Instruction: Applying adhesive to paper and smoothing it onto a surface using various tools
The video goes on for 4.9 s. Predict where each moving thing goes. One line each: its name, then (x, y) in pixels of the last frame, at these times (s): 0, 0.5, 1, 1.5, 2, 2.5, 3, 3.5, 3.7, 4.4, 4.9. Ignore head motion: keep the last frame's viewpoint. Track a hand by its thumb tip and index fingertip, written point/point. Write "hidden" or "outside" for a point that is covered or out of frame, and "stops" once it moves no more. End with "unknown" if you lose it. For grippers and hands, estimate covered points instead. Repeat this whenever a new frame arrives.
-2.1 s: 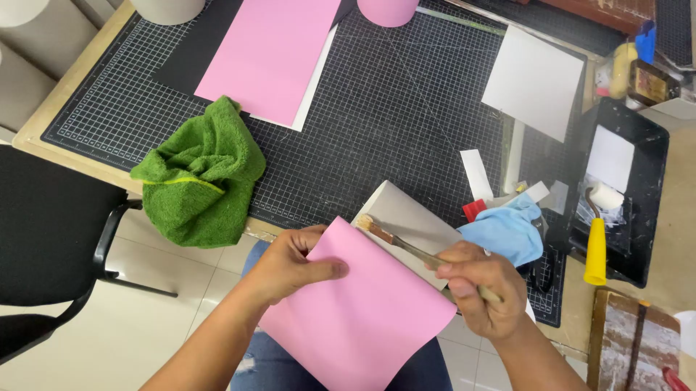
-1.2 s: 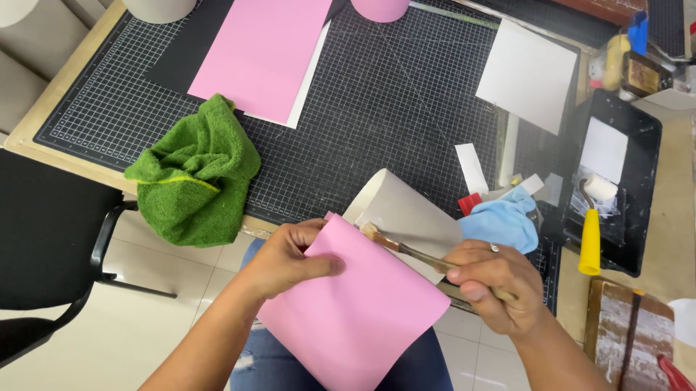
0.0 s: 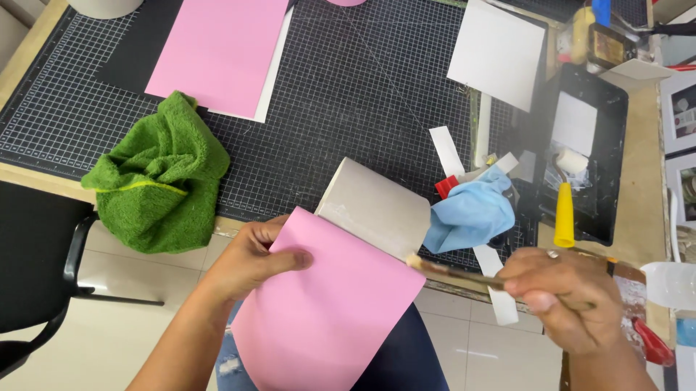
cardboard tube with pink paper sheet: (332, 282) (334, 282) (338, 284) (337, 285) (336, 284) (334, 286) (334, 286) (345, 268) (355, 265) (364, 263) (364, 141)
wooden-handled glue brush: (495, 282) (495, 272) (411, 253) (421, 253) (418, 245) (475, 266) (532, 277) (630, 211) (610, 231) stops
left hand: (308, 260)/(311, 258) (307, 260)/(310, 258) (317, 266)/(319, 266) (321, 274)/(320, 268) (319, 270)/(315, 274) (316, 271)/(314, 274) (312, 271)/(315, 268) (306, 253)/(301, 250) (313, 243)/(312, 232) (323, 237)/(291, 190) (349, 216)/(339, 203)
right hand: (530, 293)/(506, 288) (530, 284)/(510, 277) (434, 262)/(432, 259) (447, 258)/(436, 249) (449, 246)/(444, 247) (500, 266)/(486, 257) (561, 261)/(551, 263) (641, 220)/(639, 222) (636, 243)/(658, 237) (415, 250)/(422, 241) (384, 142)/(408, 78)

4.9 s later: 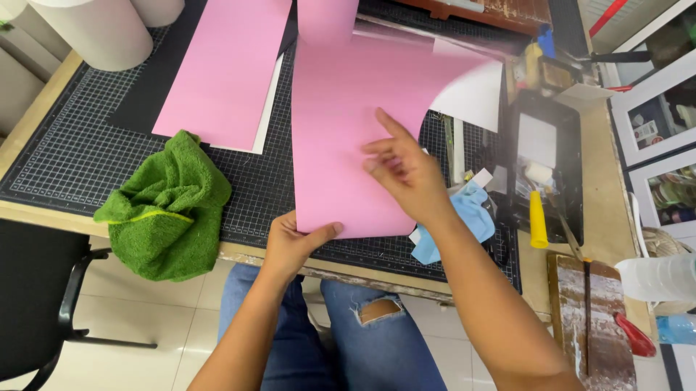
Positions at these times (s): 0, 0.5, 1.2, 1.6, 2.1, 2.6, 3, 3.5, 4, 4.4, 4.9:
cardboard tube with pink paper sheet: (350, 163) (352, 165) (348, 171) (348, 169) (349, 170) (346, 171) (330, 176) (348, 209) (348, 191) (335, 192) (345, 199)
light blue cloth: (465, 217) (450, 220) (394, 197) (395, 188) (369, 206) (369, 207) (353, 203) (331, 201) (411, 179) (371, 203) (360, 187)
left hand: (342, 231)/(332, 220) (354, 216)/(344, 213) (373, 232)/(371, 234) (368, 236)/(366, 239) (359, 240)/(360, 238) (366, 238)/(358, 223) (360, 244)/(359, 247) (359, 254)/(356, 261) (364, 249)/(360, 240) (356, 253)/(356, 249) (357, 257)/(357, 251)
right hand: (367, 162)/(382, 108) (443, 221)/(450, 212) (400, 186)/(401, 178) (395, 185)/(398, 175) (357, 212)/(357, 202) (361, 235)/(354, 207) (343, 211)/(335, 177) (320, 177)/(323, 184) (442, 169)/(430, 162) (358, 206)/(357, 167) (343, 163)/(347, 172)

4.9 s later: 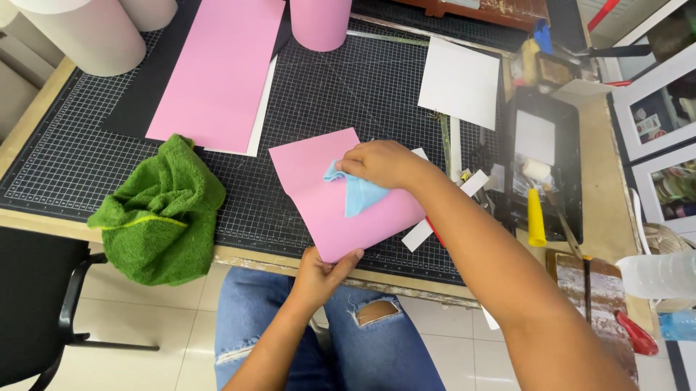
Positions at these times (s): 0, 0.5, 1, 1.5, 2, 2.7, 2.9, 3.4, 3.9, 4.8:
light blue cloth: (357, 189) (384, 199) (359, 210) (355, 226) (353, 222) (405, 186) (392, 200) (459, 178) (386, 194) (449, 165)
left hand: (355, 259)/(355, 252) (356, 260)/(357, 250) (361, 269)/(361, 264) (366, 280)/(360, 288) (359, 278)/(356, 284) (360, 261)/(362, 256) (361, 262)/(360, 255) (371, 252)/(366, 243) (374, 255)/(377, 257) (340, 257)/(333, 254)
right hand: (339, 165)/(344, 174) (399, 194)/(393, 169) (343, 180)/(348, 180) (337, 208)/(341, 193) (342, 241)/(336, 206) (365, 213)/(368, 177) (368, 208)/(374, 167) (482, 158)/(498, 146) (391, 203)/(391, 191) (443, 203)/(447, 197)

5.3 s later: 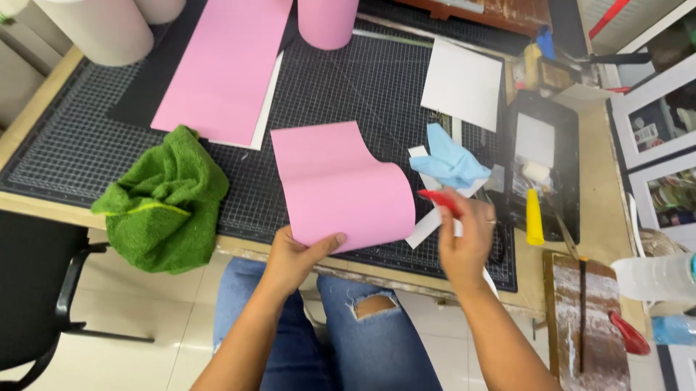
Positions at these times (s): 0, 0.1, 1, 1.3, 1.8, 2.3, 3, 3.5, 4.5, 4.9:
red plastic squeegee: (439, 201) (384, 233) (339, 170) (373, 144) (361, 204) (339, 164) (331, 204) (330, 156) (324, 167) (344, 233)
left hand: (348, 238)/(334, 239) (349, 237)/(333, 237) (345, 238)/(331, 238) (344, 240)/(332, 239) (351, 233)/(337, 231) (348, 245)/(338, 239) (348, 244)/(339, 225) (351, 256)/(341, 235) (345, 259)/(341, 239) (349, 239)/(341, 219)
right hand: (442, 208)/(446, 193) (402, 237)/(388, 229) (350, 168)/(340, 161) (386, 150)/(373, 138) (381, 204)/(366, 197) (349, 162)/(340, 155) (351, 199)/(335, 195) (341, 156)/(330, 150) (335, 167)/(329, 163) (363, 232)/(347, 227)

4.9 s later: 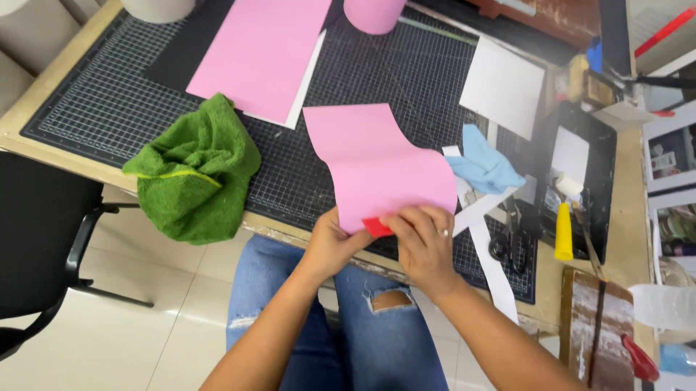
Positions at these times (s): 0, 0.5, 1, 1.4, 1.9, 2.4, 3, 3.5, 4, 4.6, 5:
red plastic squeegee: (378, 226) (362, 158) (393, 220) (399, 218) (471, 179) (466, 184) (440, 217) (402, 192) (426, 154) (403, 206) (391, 180)
left hand: (381, 233)/(374, 211) (377, 247)/(372, 230) (390, 247)/(390, 235) (390, 253)/(394, 246) (396, 247)/(395, 233) (399, 250)/(400, 244) (402, 246)/(395, 230) (401, 237)/(392, 223) (395, 237)/(386, 227) (393, 233)/(384, 226) (388, 240)/(381, 231)
right hand: (399, 227)/(384, 220) (375, 159)/(366, 152) (401, 233)/(398, 208) (407, 234)/(408, 206) (473, 188)/(486, 167) (466, 194)/(477, 177) (454, 225)/(448, 213) (424, 190)/(405, 184) (441, 159)/(426, 149) (424, 205)/(408, 198) (411, 179)/(396, 172)

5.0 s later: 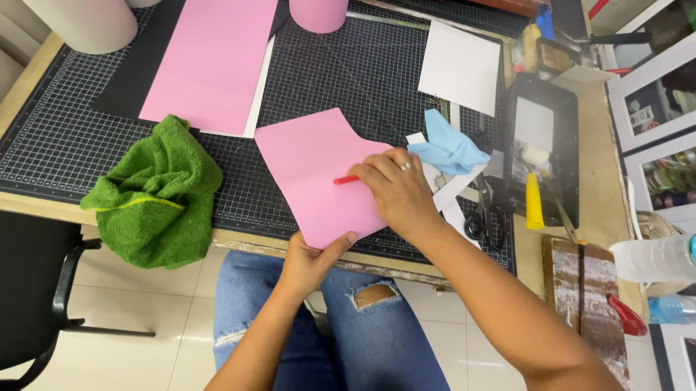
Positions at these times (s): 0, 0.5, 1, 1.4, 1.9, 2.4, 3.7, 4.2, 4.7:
cardboard tube with pink paper sheet: (332, 187) (344, 187) (341, 199) (345, 204) (345, 202) (348, 205) (350, 203) (353, 199) (350, 195)
red plastic squeegee: (348, 179) (365, 213) (342, 181) (334, 164) (323, 188) (390, 200) (415, 179) (436, 188) (421, 205)
left hand: (357, 238)/(349, 230) (353, 262)/(353, 240) (352, 261)/(352, 241) (351, 261)/(350, 244) (346, 263)/(343, 245) (350, 263)/(346, 240) (368, 258)/(361, 268) (369, 255)/(354, 270) (370, 247)/(362, 261)
right hand: (367, 175)/(353, 171) (385, 214)/(371, 206) (357, 178)/(344, 173) (347, 164)/(336, 157) (340, 184)/(326, 179) (406, 202)/(397, 193) (423, 187)/(422, 165) (437, 196)/(440, 181) (422, 213)/(416, 198)

